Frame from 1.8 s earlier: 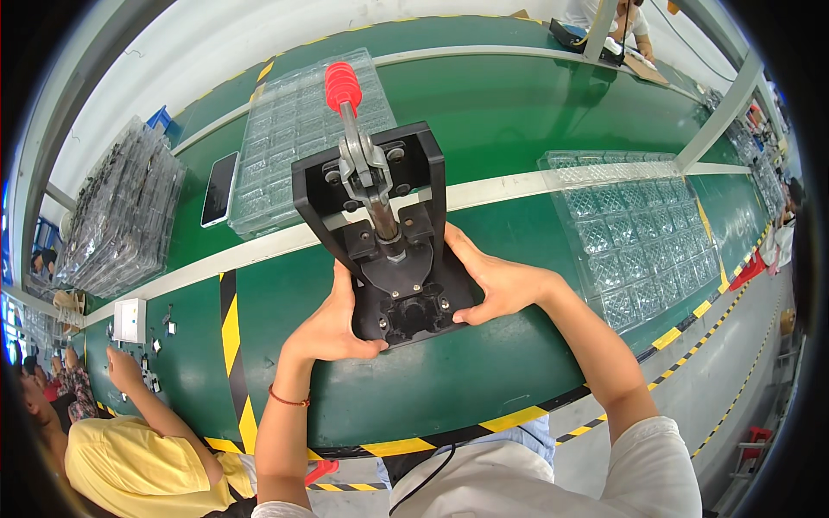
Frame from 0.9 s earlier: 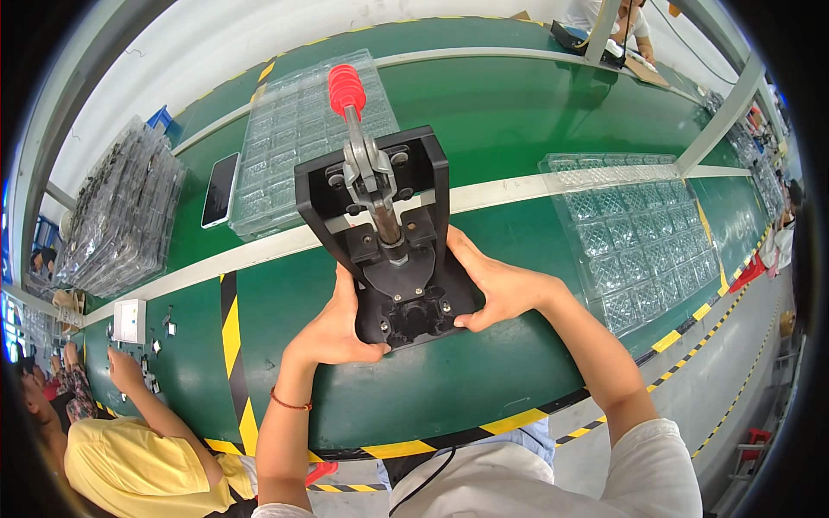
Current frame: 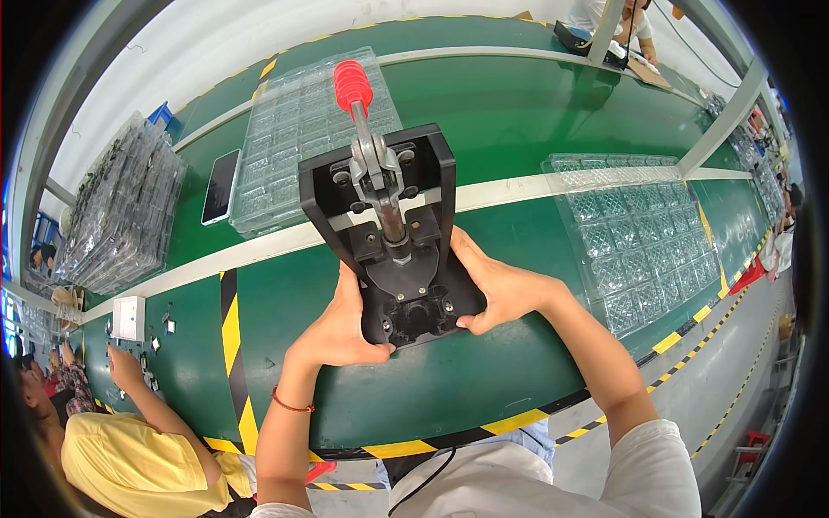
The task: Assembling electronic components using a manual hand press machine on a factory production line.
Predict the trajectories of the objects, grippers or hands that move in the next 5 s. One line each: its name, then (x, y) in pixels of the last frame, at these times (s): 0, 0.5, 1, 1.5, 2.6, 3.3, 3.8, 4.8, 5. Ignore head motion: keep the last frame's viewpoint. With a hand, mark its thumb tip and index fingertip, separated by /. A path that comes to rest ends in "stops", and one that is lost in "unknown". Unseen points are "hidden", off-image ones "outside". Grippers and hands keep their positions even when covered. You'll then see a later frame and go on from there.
left hand: (388, 348)/(344, 241) (393, 344)/(348, 246) (392, 350)/(347, 242) (386, 351)/(344, 245) (389, 351)/(347, 245) (387, 349)/(346, 255) (390, 346)/(350, 263) (382, 348)/(345, 254) (390, 353)/(347, 250)

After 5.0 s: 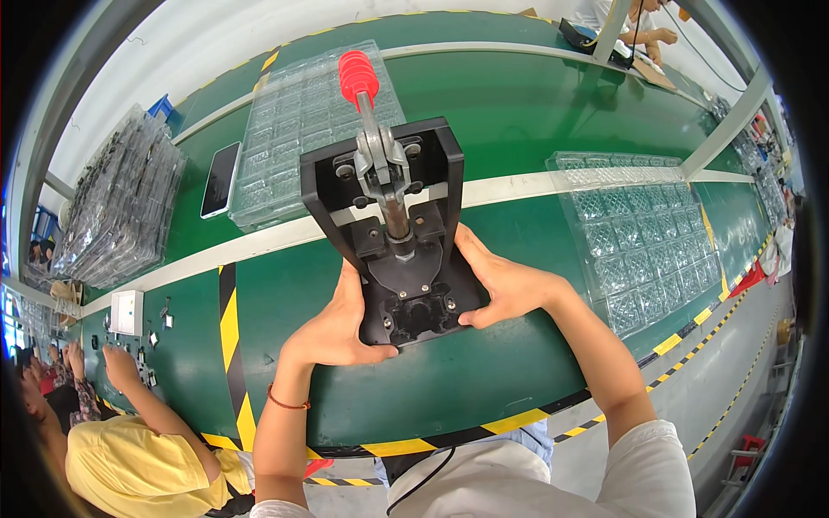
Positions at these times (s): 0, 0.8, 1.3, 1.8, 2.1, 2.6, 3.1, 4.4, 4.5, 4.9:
left hand: (390, 350)/(346, 245) (391, 351)/(349, 242) (396, 358)/(350, 241) (384, 311)/(349, 233) (375, 319)/(353, 232) (382, 330)/(356, 246) (379, 329)/(357, 248) (381, 325)/(359, 239) (380, 324)/(359, 237) (375, 320)/(359, 236)

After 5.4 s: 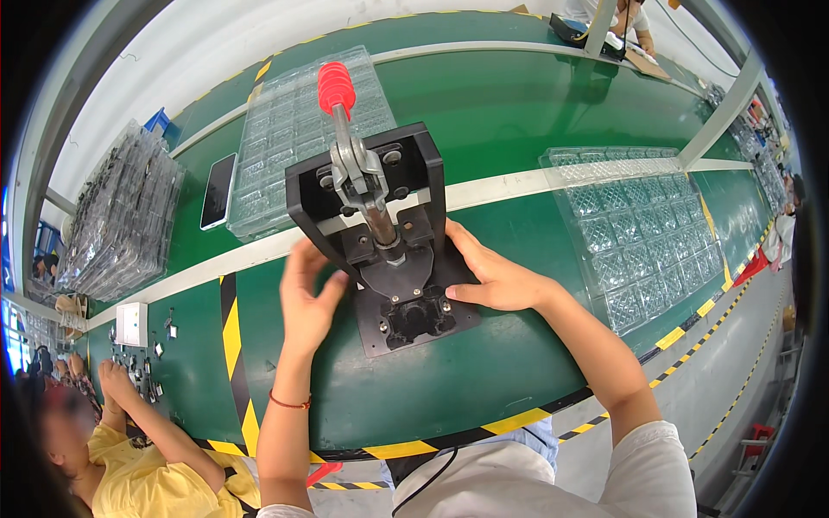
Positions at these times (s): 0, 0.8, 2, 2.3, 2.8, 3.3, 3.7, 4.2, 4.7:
left hand: (346, 283)/(328, 239) (337, 262)/(329, 252) unknown
right hand: (452, 297)/(436, 212) (453, 290)/(446, 218) (448, 266)/(439, 211) (451, 263)/(444, 213) (452, 260)/(446, 215) unknown

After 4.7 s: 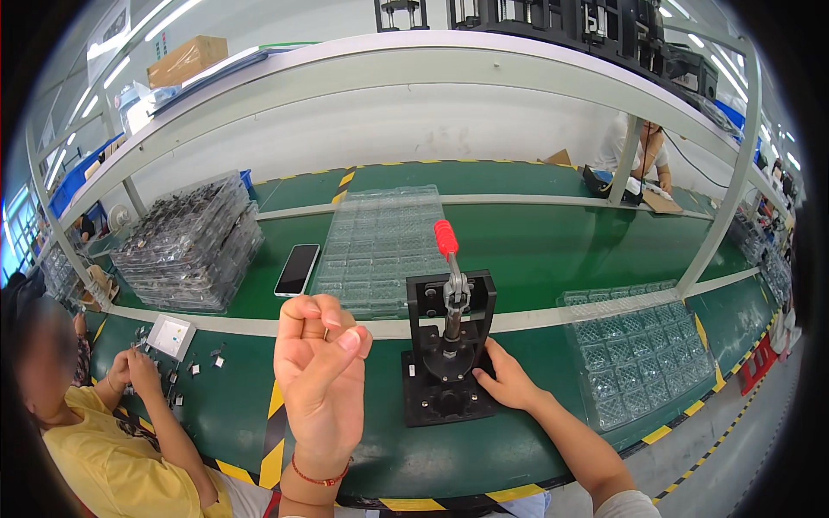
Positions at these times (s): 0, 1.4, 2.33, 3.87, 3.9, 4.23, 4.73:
left hand: (354, 337)/(314, 308) outside/(348, 512) outside (473, 411)/(455, 379) (473, 411)/(456, 380) (470, 413)/(456, 395) (465, 410)/(453, 407)
right hand: (477, 372)/(478, 336) (548, 339)/(554, 327) (648, 385)/(647, 374) (673, 489)/(683, 460) (672, 492)/(683, 462) (668, 511)/(680, 480) outside/(673, 492)

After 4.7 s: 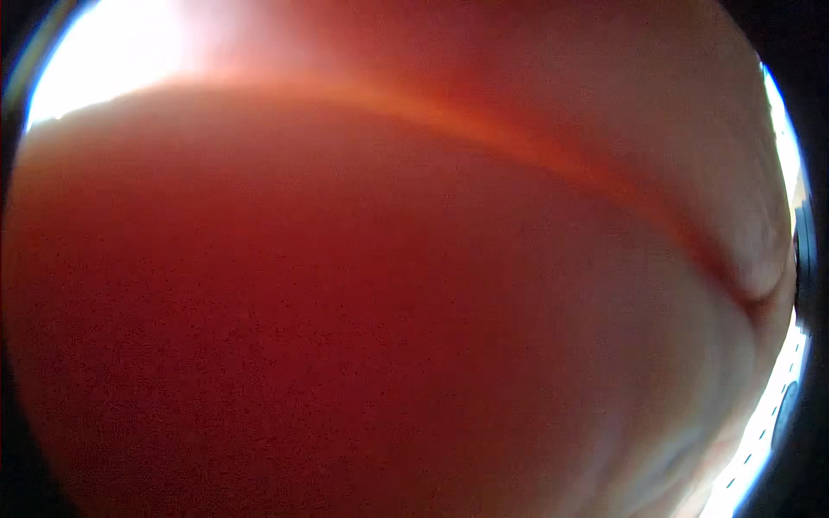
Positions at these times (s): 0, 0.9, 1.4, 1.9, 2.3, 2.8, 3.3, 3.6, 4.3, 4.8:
round black watch case with battery: hidden (322, 462) (322, 462) (322, 462) (322, 462) (332, 461) (401, 418) (413, 396) (424, 396) (422, 400)
left hand: (421, 422)/(401, 429) (230, 438)/(228, 439) (496, 504)/(507, 495) outside outside (349, 461)/(318, 446) (437, 422)/(397, 390) (446, 401)/(410, 366) (446, 399)/(417, 374) (428, 402)/(425, 399)
right hand: (739, 463)/(744, 429) (573, 513)/(560, 501) (561, 516)/(544, 507) outside/(515, 517) (480, 513)/(475, 509) (448, 445)/(448, 435) (458, 434)/(434, 409) (463, 404)/(425, 404) (448, 392)/(442, 384) (445, 391)/(438, 380)

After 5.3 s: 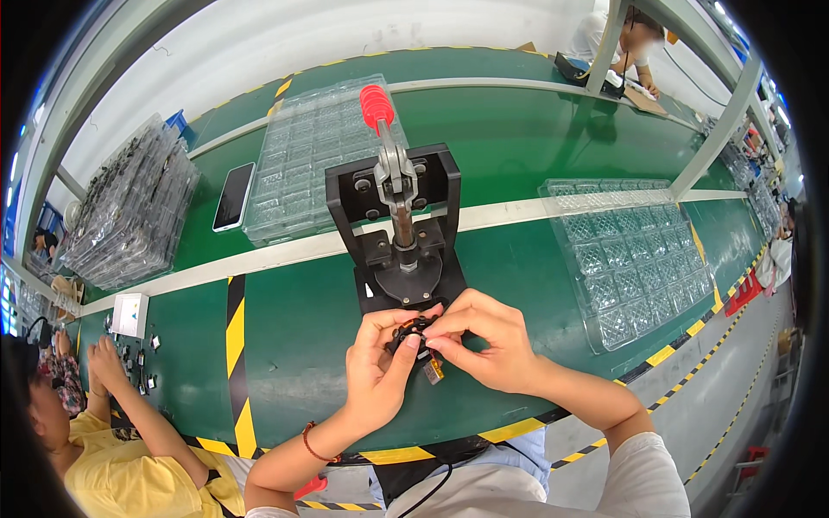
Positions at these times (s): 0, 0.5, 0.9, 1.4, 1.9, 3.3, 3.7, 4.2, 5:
press lever with red handle: (377, 107) (377, 107) (377, 107) (377, 107) (377, 107) (377, 107) (371, 104) (364, 61) (364, 62)
round black watch case with battery: (414, 338) (416, 339) (417, 339) (415, 343) (412, 345) (412, 379) (416, 403) (408, 408) (422, 325)
left hand: (416, 339)/(413, 316) (416, 343)/(417, 320) (416, 344)/(417, 322) (416, 347)/(416, 328) (412, 346)/(416, 330) (401, 371)/(424, 348) (423, 413)/(428, 383) (404, 431)/(398, 399) (408, 344)/(416, 327)
right hand: (434, 343)/(430, 328) (435, 345)/(431, 333) (437, 344)/(436, 336) (435, 351)/(435, 343) (433, 353)/(434, 342) (468, 147)/(466, 104) (363, 80)/(381, 74) (332, 78)/(332, 50) (331, 87)/(334, 36)

